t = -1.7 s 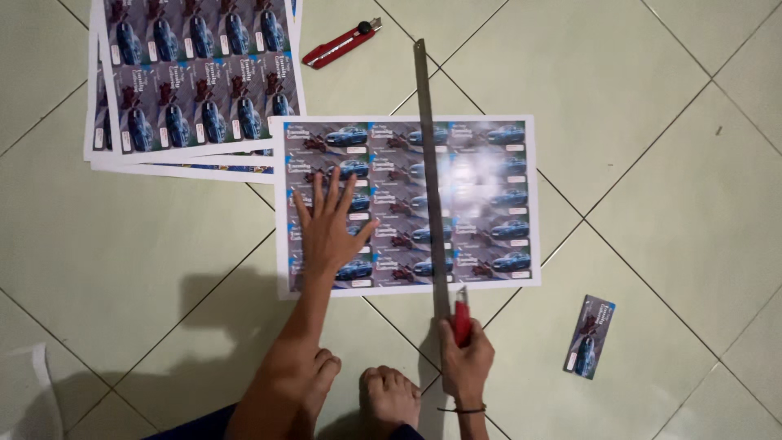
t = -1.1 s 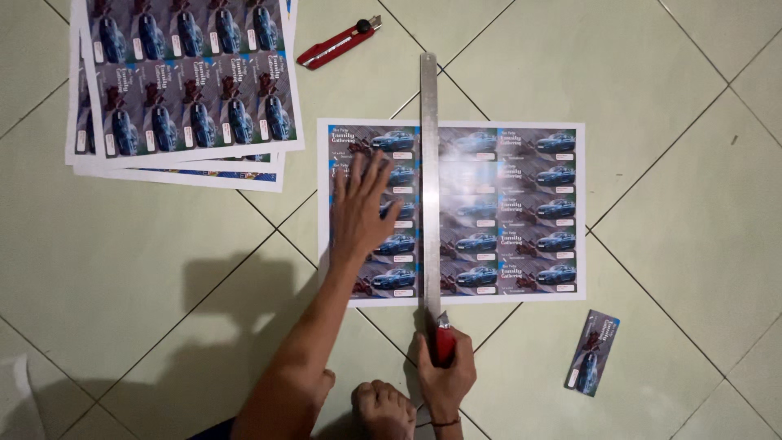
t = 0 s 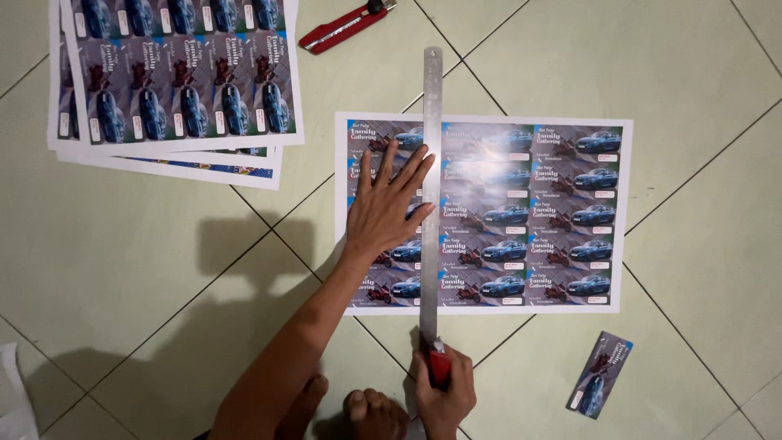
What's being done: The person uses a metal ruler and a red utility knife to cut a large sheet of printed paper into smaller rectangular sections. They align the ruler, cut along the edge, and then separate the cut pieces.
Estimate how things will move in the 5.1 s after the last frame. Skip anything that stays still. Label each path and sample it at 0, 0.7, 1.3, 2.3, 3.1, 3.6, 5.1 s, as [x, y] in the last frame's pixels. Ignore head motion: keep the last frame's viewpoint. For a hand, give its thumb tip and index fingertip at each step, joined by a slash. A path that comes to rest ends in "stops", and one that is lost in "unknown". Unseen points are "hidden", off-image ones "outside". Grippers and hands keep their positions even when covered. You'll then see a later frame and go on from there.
red utility knife: [439, 365] [441, 365] [441, 364] [441, 350] [442, 356] stops

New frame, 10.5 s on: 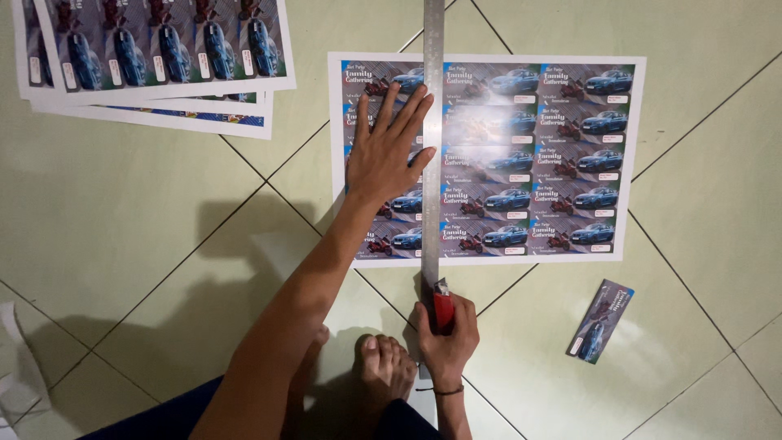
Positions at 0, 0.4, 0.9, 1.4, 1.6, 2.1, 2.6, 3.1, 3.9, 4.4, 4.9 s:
red utility knife: [444, 309] [457, 286] [468, 271] [459, 213] [459, 213] [474, 131] [453, 88] [449, 109] [447, 166] [445, 220] [445, 218]
left hand: [436, 148]/[430, 95] [437, 151]/[432, 99] [438, 150]/[432, 98] [440, 182]/[435, 96] [439, 192]/[435, 95] [428, 182]/[434, 94] [434, 196]/[432, 95] [430, 190]/[433, 94] [411, 187]/[433, 142] [430, 210]/[431, 158] [415, 223]/[431, 172]
right hand: [420, 305]/[442, 296] [439, 288]/[456, 285] [439, 274]/[462, 284] [439, 225]/[461, 215] [439, 222]/[462, 211] [478, 124]/[451, 168] [457, 84]/[436, 120] [449, 100]/[434, 145] [445, 165]/[431, 207] [450, 218]/[437, 258] [448, 222]/[434, 262]

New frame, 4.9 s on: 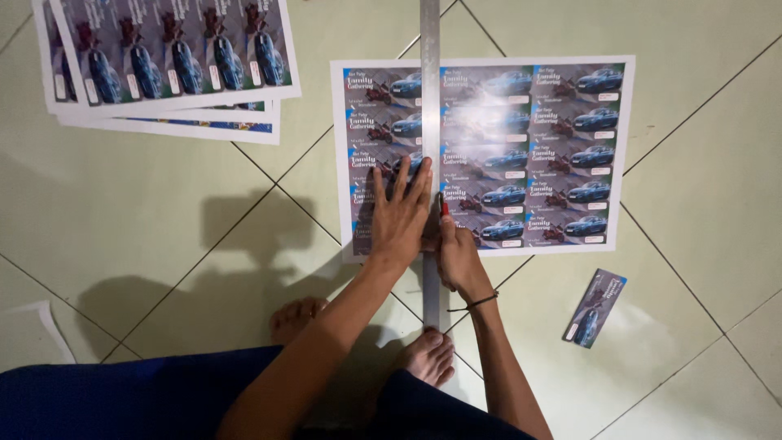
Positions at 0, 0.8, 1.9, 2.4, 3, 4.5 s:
large printed sheet of car tickets: [484, 160] [484, 160] [481, 161] [481, 162] [543, 166] [575, 176]
long metal ruler: [431, 176] [428, 177] [431, 177] [428, 189] [443, 202] [436, 208]
red utility knife: [445, 215] [441, 276] [452, 284] [458, 283] [451, 300] [434, 301]
left hand: [416, 220]/[430, 172] [429, 247]/[426, 175] [369, 220]/[345, 147] [372, 219]/[351, 148] [429, 207]/[423, 151] [438, 172]/[441, 133]
right hand: [447, 218]/[435, 257] [444, 280]/[429, 314] [422, 286]/[448, 300] [436, 283]/[457, 278] [428, 293]/[444, 298] [420, 297]/[439, 289]

